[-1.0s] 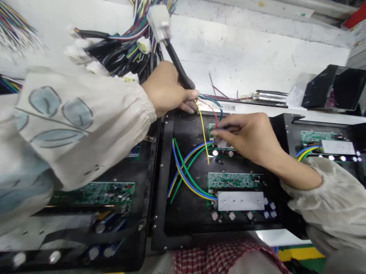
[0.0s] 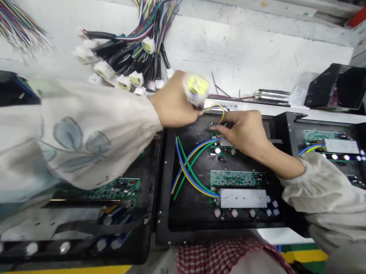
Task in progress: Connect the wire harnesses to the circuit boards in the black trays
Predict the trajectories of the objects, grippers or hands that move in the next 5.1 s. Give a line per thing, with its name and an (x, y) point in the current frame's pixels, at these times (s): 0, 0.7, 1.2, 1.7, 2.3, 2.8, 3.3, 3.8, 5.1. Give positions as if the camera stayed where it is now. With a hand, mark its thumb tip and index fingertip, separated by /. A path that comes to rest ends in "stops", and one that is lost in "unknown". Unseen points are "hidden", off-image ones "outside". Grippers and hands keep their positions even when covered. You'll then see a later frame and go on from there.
black-sleeved wire harness with white plug: (201, 105) (188, 126) (205, 116) stops
black-sleeved wire harness with white plug: hidden hidden (171, 46) (232, 159) (188, 152) (189, 143) (188, 145) (192, 142) (193, 144)
left hand: (202, 115)/(201, 110) (194, 105)/(196, 107) (174, 70)/(174, 72) (240, 176)/(241, 181) (201, 174)/(201, 168) (201, 165)/(201, 161) (201, 164)/(199, 159) (206, 160)/(202, 163) (204, 157)/(205, 161)
right hand: (215, 125)/(216, 126) (214, 126)/(213, 125) (216, 135)/(214, 124) (256, 245)/(248, 229) (251, 183)/(249, 179) (245, 174)/(245, 169) (242, 181)/(245, 174) (218, 179)/(218, 177) (217, 183)/(218, 182)

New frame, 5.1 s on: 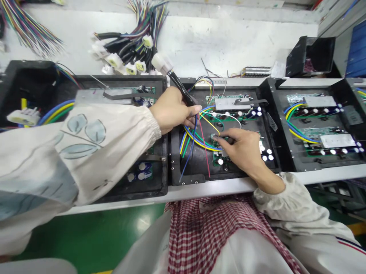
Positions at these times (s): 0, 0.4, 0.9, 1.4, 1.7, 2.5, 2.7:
right hand: (214, 137)/(215, 137) (213, 147)/(213, 146) (213, 139)/(214, 138) (213, 141)/(214, 140) (215, 135)/(217, 136) (212, 146)/(215, 144) (210, 145)/(211, 146)

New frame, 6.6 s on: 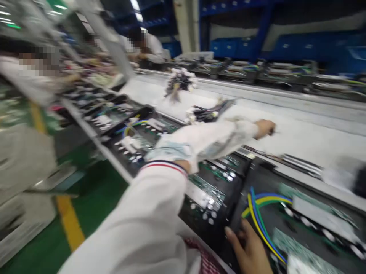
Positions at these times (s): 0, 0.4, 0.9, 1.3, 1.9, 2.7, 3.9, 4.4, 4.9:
black tray with two circuit boards: (303, 228) (279, 241) (285, 240) stops
left hand: (275, 136)/(272, 138) (294, 168)/(295, 173) (299, 177)/(301, 182) (294, 184)/(303, 190) (291, 185)/(295, 188) (289, 187)/(298, 189) unknown
right hand: (227, 226)/(227, 224) (256, 236)/(254, 237) (305, 189)/(304, 189) (306, 191)/(302, 189) (305, 192)/(301, 191) (304, 194)/(301, 192) (299, 192)/(296, 192) (300, 192)/(298, 193) (315, 202)/(305, 198)

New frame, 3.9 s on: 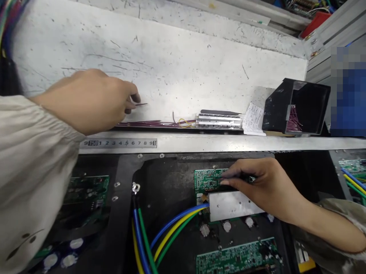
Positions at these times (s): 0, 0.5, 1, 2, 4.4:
right hand: (224, 179)/(221, 183) (225, 178)/(223, 183) (244, 193)/(233, 195) outside/(238, 273) unknown

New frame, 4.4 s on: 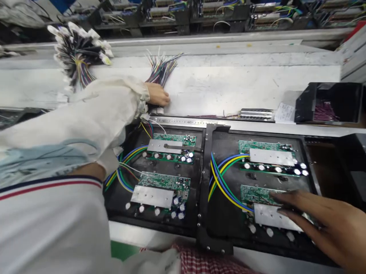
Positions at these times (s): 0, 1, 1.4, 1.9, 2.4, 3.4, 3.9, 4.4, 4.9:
black-sleeved wire harness with white plug: hidden (245, 120) (222, 115) (219, 115) (219, 116) (220, 116) (224, 116) stops
left hand: (167, 102)/(166, 101) (246, 140)/(251, 134) (229, 126)/(228, 121) (227, 123)/(228, 120) (227, 123)/(232, 120) (226, 120)/(230, 119) (232, 122)/(234, 121) (231, 121)/(233, 121) (234, 123)/(234, 121)
right hand: (294, 213)/(275, 196) (267, 156)/(265, 161) (247, 150)/(248, 152) (242, 142)/(242, 142) (243, 142)/(242, 142) (242, 147)/(243, 145) (242, 140)/(241, 139) (241, 146)/(242, 142) (241, 143)/(242, 144)

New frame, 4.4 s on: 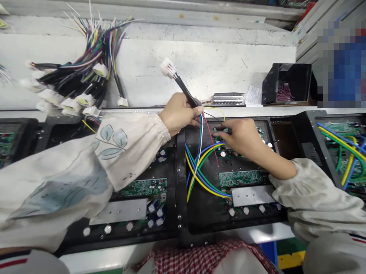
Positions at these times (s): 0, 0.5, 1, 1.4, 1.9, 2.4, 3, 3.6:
right hand: (216, 135)/(217, 131) (216, 133)/(216, 133) (216, 134)/(217, 134) (217, 133)/(219, 132) (233, 134)/(234, 134) (235, 123)/(235, 123) (233, 134)/(234, 129) (217, 131)/(216, 131)

